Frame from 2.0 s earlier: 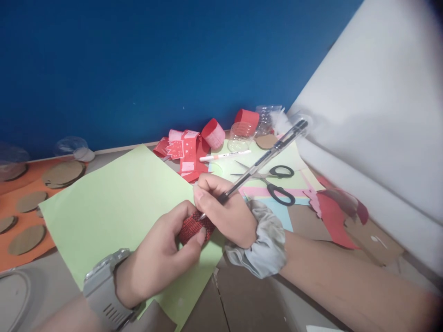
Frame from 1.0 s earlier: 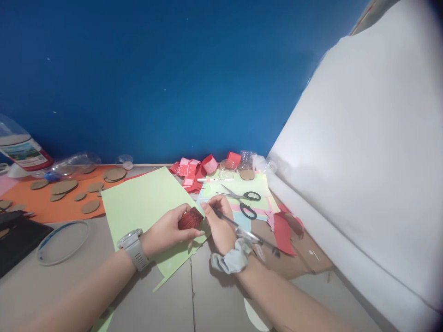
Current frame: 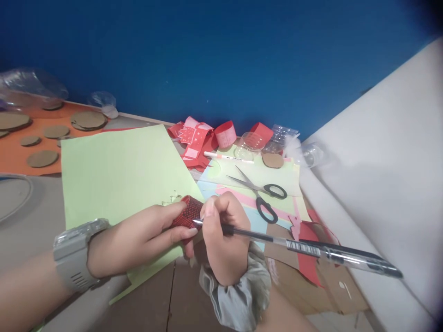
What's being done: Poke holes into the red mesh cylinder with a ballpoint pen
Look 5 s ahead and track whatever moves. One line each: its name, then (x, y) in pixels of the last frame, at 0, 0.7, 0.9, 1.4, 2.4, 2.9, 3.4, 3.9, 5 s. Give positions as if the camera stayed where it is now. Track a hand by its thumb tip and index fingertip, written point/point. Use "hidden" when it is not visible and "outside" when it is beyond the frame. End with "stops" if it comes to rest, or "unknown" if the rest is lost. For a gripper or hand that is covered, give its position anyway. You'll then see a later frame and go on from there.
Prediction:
black ballpoint pen: (291, 245) (283, 232) (280, 229) (279, 227) (277, 224) (277, 223) (278, 225) (277, 225) (282, 226)
left hand: (196, 228)/(191, 244) (194, 224)/(189, 240) (194, 224)/(187, 245) (194, 224)/(186, 245) (194, 224)/(190, 239) (194, 225)/(194, 235) (194, 227)/(190, 238) (195, 226)/(193, 235) (195, 223)/(188, 242)
right hand: (200, 205)/(208, 224) (197, 197)/(205, 221) (199, 195)/(206, 219) stops

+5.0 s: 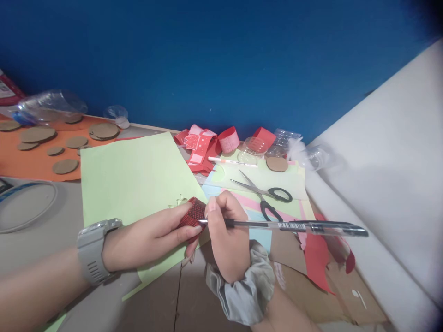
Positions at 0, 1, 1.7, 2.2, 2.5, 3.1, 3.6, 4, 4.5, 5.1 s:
black ballpoint pen: (282, 226) (280, 222) (277, 220) (277, 221) (277, 220) (277, 220) (276, 220) (276, 219) (276, 219) (282, 220)

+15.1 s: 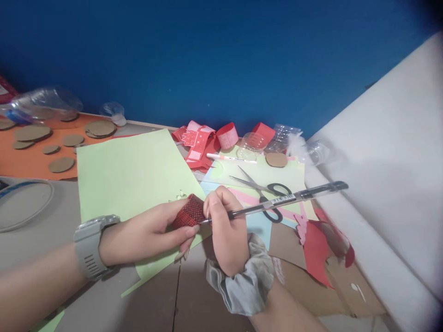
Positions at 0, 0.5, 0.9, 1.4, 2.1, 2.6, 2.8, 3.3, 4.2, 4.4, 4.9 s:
black ballpoint pen: (274, 203) (272, 202) (271, 201) (269, 200) (269, 201) (272, 202) (276, 205) (279, 209) stops

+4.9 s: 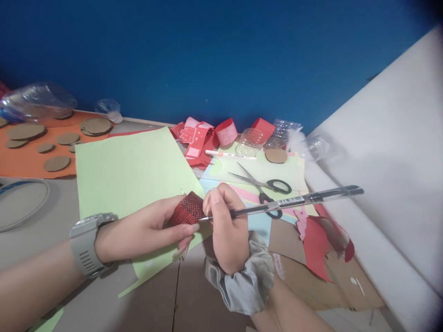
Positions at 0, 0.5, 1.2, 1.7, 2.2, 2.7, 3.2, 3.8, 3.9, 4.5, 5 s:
black ballpoint pen: (280, 205) (278, 204) (274, 201) (271, 202) (271, 201) (271, 201) (272, 202) (286, 211) (292, 219) (287, 210) (281, 203)

